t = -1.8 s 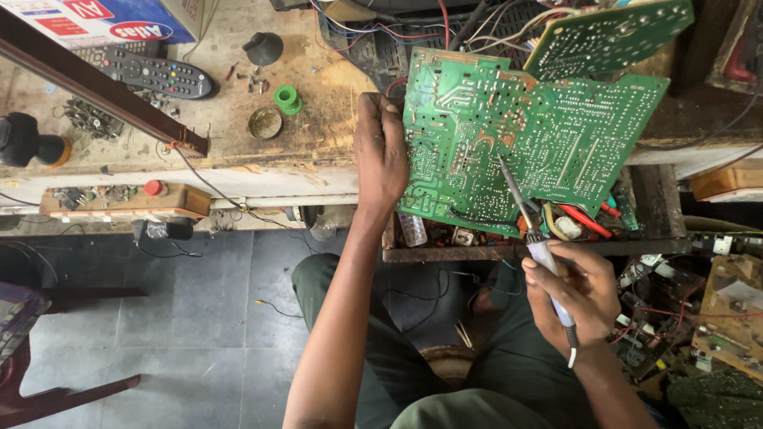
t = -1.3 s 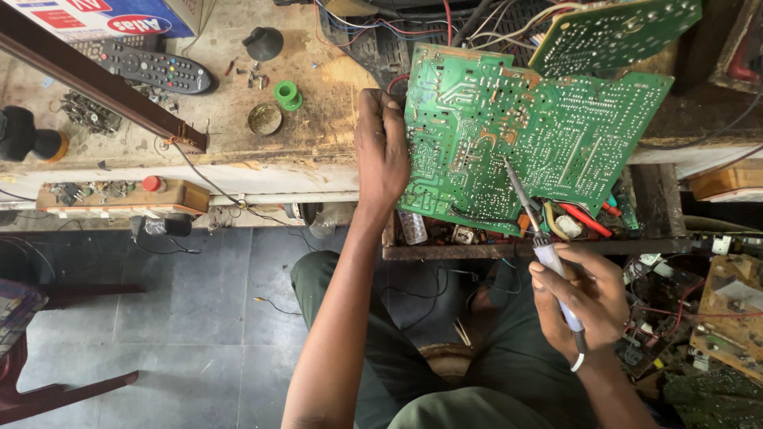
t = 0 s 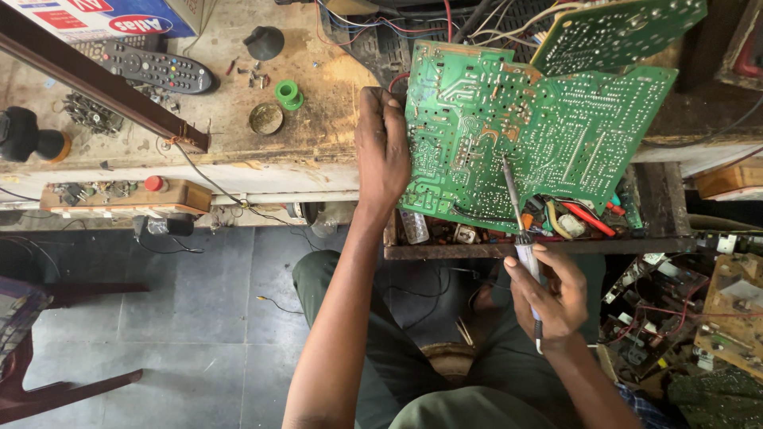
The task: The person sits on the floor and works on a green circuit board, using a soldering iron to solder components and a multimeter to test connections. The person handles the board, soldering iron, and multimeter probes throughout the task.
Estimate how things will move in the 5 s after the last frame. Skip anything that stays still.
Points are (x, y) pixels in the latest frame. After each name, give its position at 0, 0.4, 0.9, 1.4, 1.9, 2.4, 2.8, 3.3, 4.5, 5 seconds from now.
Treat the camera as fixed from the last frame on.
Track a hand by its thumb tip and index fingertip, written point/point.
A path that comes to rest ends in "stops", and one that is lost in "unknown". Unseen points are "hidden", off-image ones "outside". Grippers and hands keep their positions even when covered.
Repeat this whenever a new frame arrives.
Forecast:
soldering iron with pale lavender handle: (525, 250) (594, 223) (528, 252) (523, 251) (592, 221) (527, 261) (522, 256) (524, 257) (527, 256) (542, 241)
left hand: (390, 98)/(390, 109) (388, 98)/(391, 107) (389, 100)/(390, 109) (388, 100)/(390, 108) (386, 103)/(385, 106) (387, 103)/(386, 109) (386, 103)/(387, 110) (415, 117)/(418, 113) (479, 139)/(490, 123) (478, 141)/(490, 123)
right hand: (515, 266)/(510, 264) (557, 243)/(555, 244) (519, 268)/(514, 265) (512, 265)/(507, 264) (557, 244)/(551, 242) (516, 280)/(513, 276) (509, 276)/(509, 270) (512, 274)/(512, 268) (514, 272)/(512, 267) (519, 253)/(516, 253)

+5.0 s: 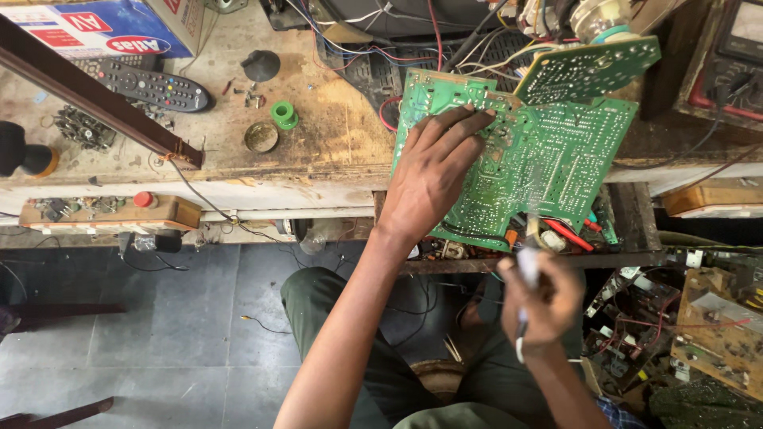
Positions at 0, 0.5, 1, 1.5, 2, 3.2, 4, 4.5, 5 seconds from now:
soldering iron with pale lavender handle: (528, 256) (507, 269) (504, 267) (514, 269) (504, 268) (510, 266) (503, 263) (520, 269) (549, 270)
right hand: (506, 267)/(504, 267) (497, 289)/(495, 282) (489, 284)/(489, 279) (497, 284)/(498, 281) (491, 287)/(492, 280) (494, 280)/(494, 278) (489, 276)/(487, 274) (505, 287)/(510, 281) (544, 277)/(561, 257)

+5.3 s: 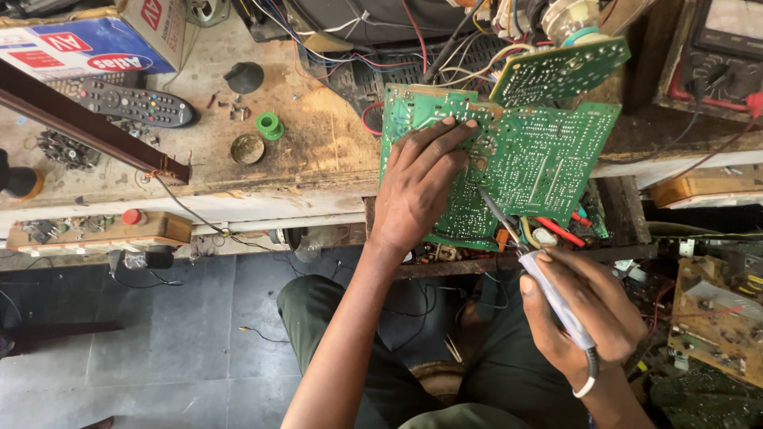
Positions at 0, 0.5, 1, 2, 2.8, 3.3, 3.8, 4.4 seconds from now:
soldering iron with pale lavender handle: (533, 263) (576, 251) (611, 186) (605, 171) (545, 263) (544, 261) (594, 241) (603, 177)
right hand: (530, 273)/(545, 253) (569, 268)/(590, 244) (648, 180)/(685, 159) (645, 167)/(676, 144) (542, 278)/(582, 280) (539, 281)/(571, 281) (622, 253)/(650, 239) (645, 151)/(664, 157)

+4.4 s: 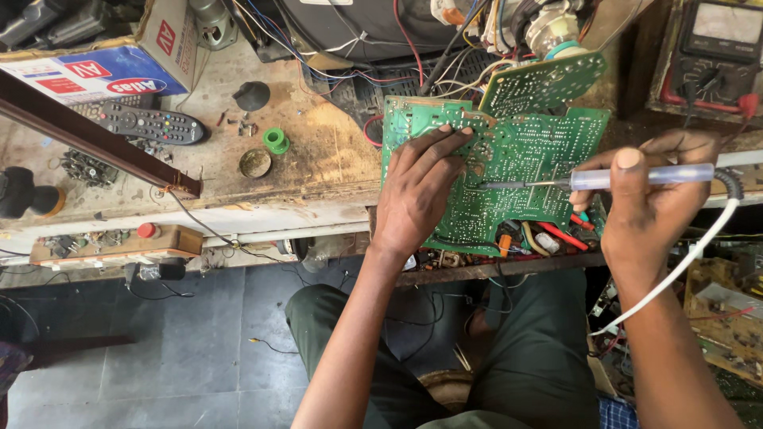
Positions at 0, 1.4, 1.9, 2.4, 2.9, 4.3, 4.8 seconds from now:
soldering iron with pale lavender handle: (590, 180) (585, 179) (582, 178) (582, 185) (576, 199) (558, 237) (565, 235)
right hand: (627, 154)/(649, 159) (618, 151)/(641, 153) (616, 150)/(640, 148) (616, 160)/(638, 161) (607, 195)/(626, 187) (575, 256)/(594, 239) (569, 259)/(592, 247)

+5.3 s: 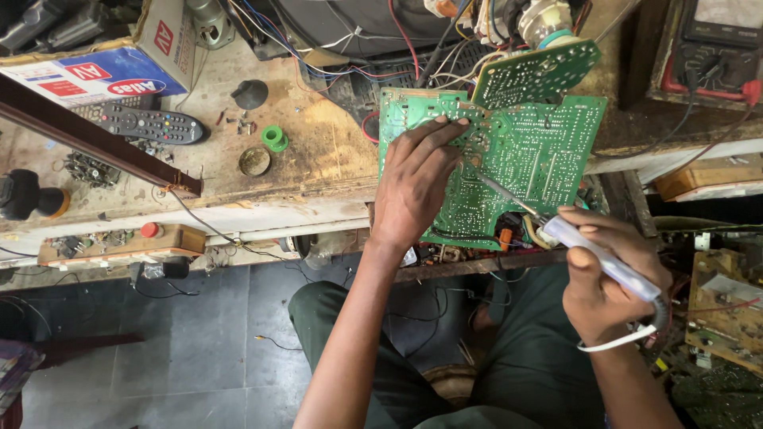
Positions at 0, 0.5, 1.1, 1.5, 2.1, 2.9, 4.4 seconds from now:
soldering iron with pale lavender handle: (559, 231) (549, 234) (547, 234) (558, 230) (550, 229) (541, 239) (602, 146)
right hand: (574, 253)/(593, 232) (554, 244)/(571, 233) (542, 242)/(558, 229) (557, 240)/(567, 223) (549, 240)/(568, 229) (549, 248)/(551, 234) (623, 105)/(612, 130)

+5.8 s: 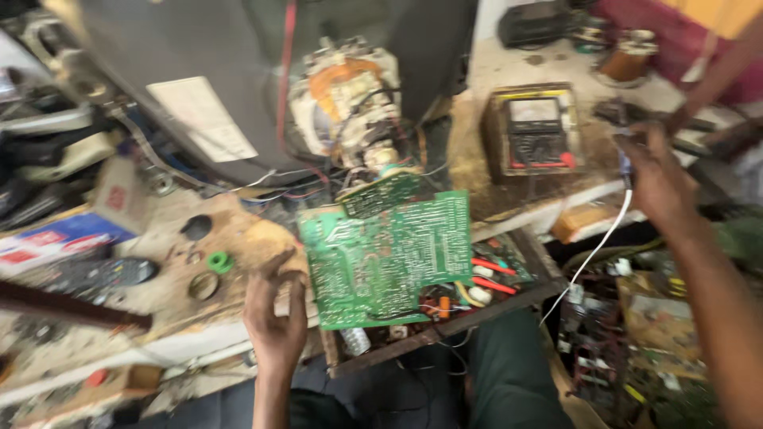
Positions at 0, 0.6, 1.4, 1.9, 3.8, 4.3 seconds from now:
left hand: (297, 278)/(294, 270) (241, 260)/(238, 253) (270, 326)/(280, 334) (477, 421)/(470, 419) (316, 391)/(322, 393) (347, 367)/(345, 356)
right hand: (618, 176)/(610, 140) (534, 227)/(539, 197) (512, 306)/(523, 288) (512, 262)/(509, 248) unknown

